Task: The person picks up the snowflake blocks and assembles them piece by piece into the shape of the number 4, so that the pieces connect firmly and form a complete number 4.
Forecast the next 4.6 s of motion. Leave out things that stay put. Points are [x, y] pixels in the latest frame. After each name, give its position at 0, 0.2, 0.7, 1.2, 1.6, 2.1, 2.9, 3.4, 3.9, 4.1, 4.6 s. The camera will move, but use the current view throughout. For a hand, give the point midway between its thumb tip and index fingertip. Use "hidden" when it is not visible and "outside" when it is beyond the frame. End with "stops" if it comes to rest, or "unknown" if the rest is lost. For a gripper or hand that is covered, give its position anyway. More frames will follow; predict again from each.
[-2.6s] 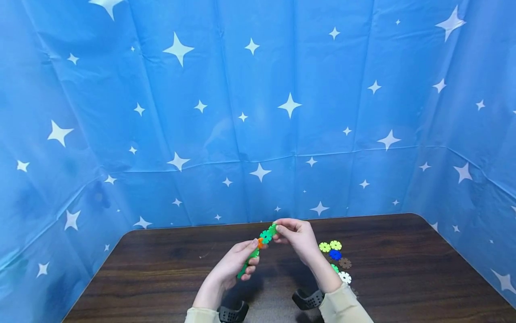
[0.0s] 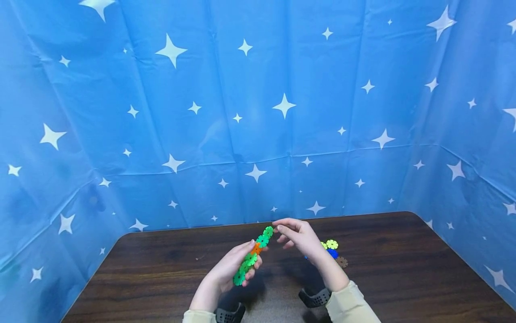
brown snowflake block: hidden hidden [333, 287] [333, 287] [333, 286] [326, 278] [281, 224] stops
right hand: [269, 221] [280, 229] [310, 265] [321, 278] [322, 278] [314, 264] [277, 218] stops

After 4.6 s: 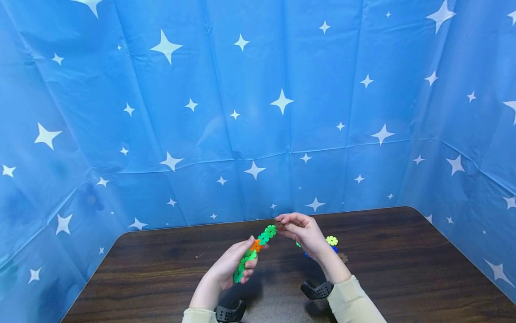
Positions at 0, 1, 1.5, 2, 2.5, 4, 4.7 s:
green and orange snowflake block chain: [255, 250] [258, 249] [257, 250] [257, 251] [258, 251] [257, 249] [261, 263]
brown snowflake block: [279, 224] [274, 218] [274, 220] [273, 220] [274, 221] [277, 218] [286, 242]
right hand: [276, 219] [272, 210] [271, 211] [271, 212] [270, 213] [272, 212] [272, 236]

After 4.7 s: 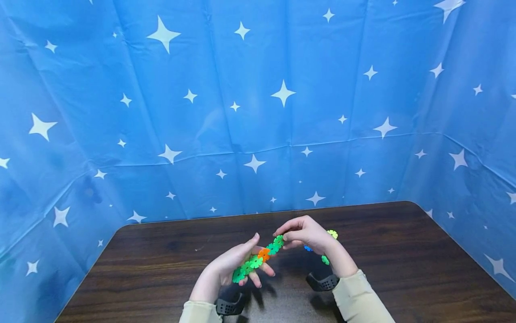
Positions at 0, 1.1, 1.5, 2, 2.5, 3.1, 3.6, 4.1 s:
green and orange snowflake block chain: [260, 257] [261, 227] [256, 217] [248, 217] [244, 217] [239, 219] stops
brown snowflake block: [286, 237] hidden hidden [266, 243] [256, 249] [244, 252] [242, 253] [239, 254]
left hand: [260, 238] [227, 213] [244, 214] [242, 214] [242, 207] [237, 212] stops
right hand: [272, 230] [271, 219] [268, 216] [257, 227] [249, 233] [244, 235] [276, 230] [321, 259]

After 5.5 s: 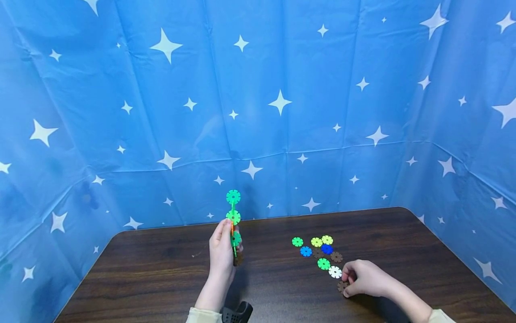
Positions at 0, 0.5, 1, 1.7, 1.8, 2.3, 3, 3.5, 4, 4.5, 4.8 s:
brown snowflake block: [343, 287] [339, 286] [284, 253] [252, 248] [250, 248] [248, 253] stops
right hand: [332, 279] [326, 272] [277, 242] [248, 237] [247, 238] [245, 240] [241, 240] [241, 242] [241, 242] [246, 234] [258, 225]

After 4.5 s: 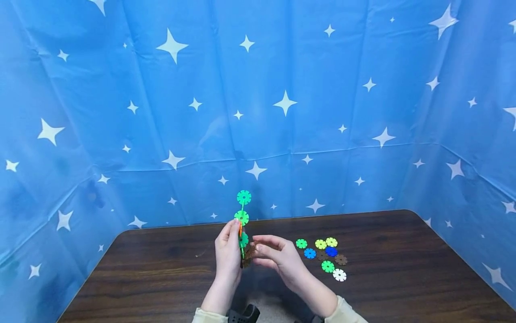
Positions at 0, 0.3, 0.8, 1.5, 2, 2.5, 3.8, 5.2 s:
white snowflake block: [339, 275] [339, 275] [339, 275] [339, 275] [340, 275] [340, 277] [324, 267] [260, 242]
right hand: [250, 235] [262, 226] [293, 231] [327, 264] [328, 269] [330, 270] [310, 256] [256, 233]

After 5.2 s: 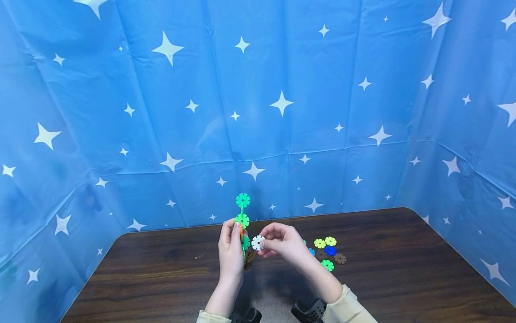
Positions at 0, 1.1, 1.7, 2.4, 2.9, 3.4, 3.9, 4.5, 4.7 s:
brown snowflake block: [340, 258] [340, 258] [340, 258] [340, 258] [340, 258] [340, 257] [341, 257] [308, 230] [296, 226]
right hand: [254, 233] [253, 239] [269, 237] [319, 236] [328, 246] [328, 252] [330, 248] [299, 225] [286, 219]

